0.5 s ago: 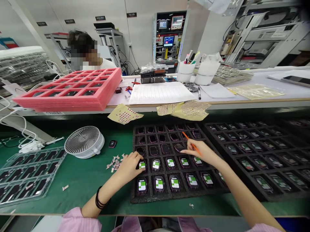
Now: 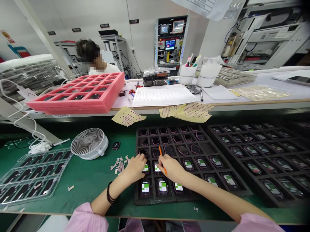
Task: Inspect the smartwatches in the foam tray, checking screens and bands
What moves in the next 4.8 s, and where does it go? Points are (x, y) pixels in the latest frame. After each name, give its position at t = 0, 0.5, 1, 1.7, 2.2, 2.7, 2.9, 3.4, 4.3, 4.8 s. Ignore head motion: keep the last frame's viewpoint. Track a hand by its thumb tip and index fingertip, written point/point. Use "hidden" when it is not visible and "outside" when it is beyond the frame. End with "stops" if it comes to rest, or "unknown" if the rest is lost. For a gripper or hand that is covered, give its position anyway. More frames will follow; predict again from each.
orange stick tool: (163, 160) (163, 159) (158, 160) (170, 145) (176, 132) stops
purple smartwatch: (145, 168) (144, 164) (144, 157) (144, 149) (158, 140) (161, 142) (160, 142) (158, 138) stops
purple smartwatch: (157, 168) (157, 168) (155, 166) (163, 150) (166, 135) (164, 139) (165, 138) (168, 136) (167, 139) (166, 138)
left hand: (142, 174)/(146, 166) (142, 171)/(145, 161) (148, 166)/(141, 153) (149, 156)/(142, 146) (165, 147)/(154, 136) (168, 150)/(158, 140) (167, 150)/(157, 140) (164, 144)/(155, 135) (157, 134)/(158, 132) (160, 136)/(158, 133)
right hand: (158, 165)/(159, 166) (156, 163)/(155, 160) (153, 177)/(150, 160) (164, 159)/(162, 145) (165, 144)/(165, 128) (165, 147)/(163, 132) (165, 147)/(163, 132) (169, 143)/(166, 131) (169, 134)/(165, 132) (169, 135)/(166, 132)

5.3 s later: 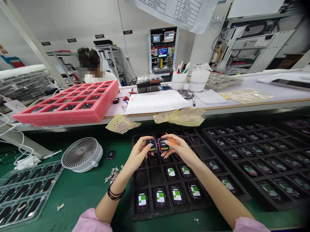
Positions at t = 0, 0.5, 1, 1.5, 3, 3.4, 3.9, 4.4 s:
orange stick tool: (171, 140) (181, 137) (180, 137) (172, 137) stops
purple smartwatch: (151, 145) (142, 155) (140, 160) (150, 143) (150, 145) (151, 147) (151, 143) (151, 144)
purple smartwatch: (164, 145) (179, 145) (174, 144) (165, 139) (165, 144) stops
left hand: (153, 143)/(153, 138) (137, 168)/(146, 141) (136, 174)/(143, 146) (150, 144)/(151, 134) (149, 141)/(152, 136) (150, 142)/(154, 139) (156, 148)/(152, 135) (152, 143)/(153, 136)
right hand: (165, 141)/(162, 138) (183, 152)/(172, 136) (177, 154)/(172, 136) (166, 144)/(165, 135) (164, 142)/(163, 137) (166, 139)/(163, 138) (164, 146)/(162, 136) (165, 141)/(163, 136)

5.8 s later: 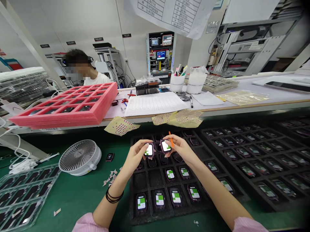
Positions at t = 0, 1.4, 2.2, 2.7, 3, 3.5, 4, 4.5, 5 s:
orange stick tool: (171, 140) (173, 139) (172, 139) (172, 140) (172, 140) (165, 146) stops
purple smartwatch: (149, 150) (148, 149) (149, 146) (149, 146) (150, 146) (155, 153) (157, 155) stops
purple smartwatch: (166, 146) (168, 145) (165, 143) (166, 143) (165, 144) (160, 149) (162, 153) stops
left hand: (150, 144)/(152, 142) (151, 144)/(152, 142) (150, 144)/(151, 136) (150, 144)/(151, 137) (157, 154)/(153, 138) (156, 156)/(160, 144) (159, 159)/(161, 146) stops
right hand: (165, 141)/(163, 140) (164, 143)/(165, 140) (165, 145)/(163, 137) (164, 147)/(163, 138) (165, 142)/(163, 138) (158, 152)/(155, 143) (161, 156)/(155, 144) (160, 160)/(155, 145) (159, 160)/(155, 144)

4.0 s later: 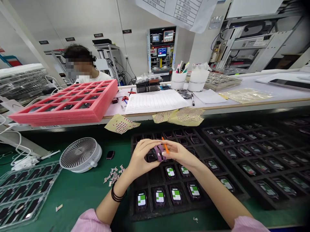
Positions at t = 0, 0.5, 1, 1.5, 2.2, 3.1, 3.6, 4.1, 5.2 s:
orange stick tool: (165, 146) (165, 145) (165, 145) (166, 145) (177, 147) (172, 153) (170, 150) (201, 158) (194, 154)
purple smartwatch: (157, 153) (159, 154) (158, 154) (158, 154) (151, 147) (151, 148) (149, 146) (155, 152) (156, 153)
purple smartwatch: (162, 151) (162, 151) (162, 152) (162, 151) (156, 146) (157, 148) (155, 145) (161, 151) (162, 150)
left hand: (159, 157)/(162, 144) (158, 158)/(163, 144) (159, 157)/(164, 145) (159, 157)/(163, 145) (157, 152)/(160, 141) (155, 151)/(159, 145) (155, 149)/(158, 142) (161, 159)/(159, 142) (161, 160)/(161, 142)
right hand: (161, 154)/(156, 142) (160, 158)/(156, 143) (160, 158)/(155, 142) (160, 156)/(156, 141) (164, 152)/(158, 149) (168, 155)/(157, 148) (166, 152)/(159, 143) (199, 157)/(181, 156) (183, 151)/(171, 155)

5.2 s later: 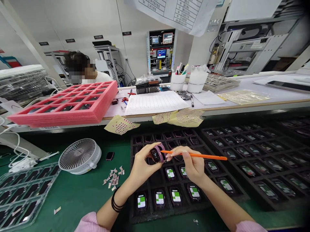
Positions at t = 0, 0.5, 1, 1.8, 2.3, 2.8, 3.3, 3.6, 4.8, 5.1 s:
orange stick tool: (194, 155) (194, 154) (176, 148) (177, 149) (178, 150) (161, 169) (190, 166) (189, 166) (177, 141) (177, 143)
purple smartwatch: (156, 155) (156, 156) (152, 152) (156, 152) (154, 151) (139, 178) stops
purple smartwatch: (162, 151) (163, 153) (160, 149) (164, 150) (164, 149) (155, 178) hidden hidden (157, 176) (157, 176)
purple smartwatch: (170, 173) (170, 173) (170, 173) (170, 173) (170, 173) (170, 173) (170, 173) (171, 175) (155, 150) (157, 149)
purple smartwatch: (184, 171) (184, 171) (184, 171) (184, 171) (184, 171) (184, 171) (184, 171) (184, 173) (164, 147) (166, 147)
left hand: (161, 161)/(161, 144) (160, 162)/(162, 145) (156, 157)/(158, 142) (161, 160)/(158, 144) (159, 159)/(155, 143) (141, 184)/(142, 171) (170, 180)/(168, 170) (171, 182)/(170, 170) (158, 149)/(159, 142) (157, 146)/(159, 142)
right hand: (183, 152)/(171, 157) (183, 152)/(170, 159) (166, 146)/(168, 148) (164, 148)/(172, 150) (164, 147)/(173, 150) (152, 168)/(159, 170) (186, 162)/(185, 165) (184, 163)/(182, 166) (167, 141)/(163, 139) (166, 143)/(163, 141)

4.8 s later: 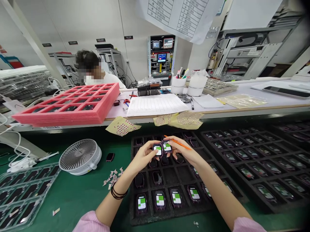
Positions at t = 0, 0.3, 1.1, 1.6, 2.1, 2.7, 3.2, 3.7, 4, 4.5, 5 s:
left hand: (159, 149)/(160, 143) (158, 146)/(160, 143) (158, 147)/(160, 142) (156, 144)/(160, 143) (158, 147)/(158, 140) (156, 145)/(157, 140) (154, 142)/(158, 142) (159, 149)/(157, 138) (158, 146)/(157, 140) (159, 148)/(159, 144) (158, 145)/(156, 146)
right hand: (168, 142)/(164, 140) (167, 144)/(164, 142) (168, 146)/(164, 142) (170, 143)/(165, 142) (170, 144)/(165, 141) (167, 150)/(164, 142) (168, 143)/(165, 143) (167, 150)/(165, 140) (167, 146)/(165, 142) (168, 145)/(166, 142) (169, 142)/(165, 142)

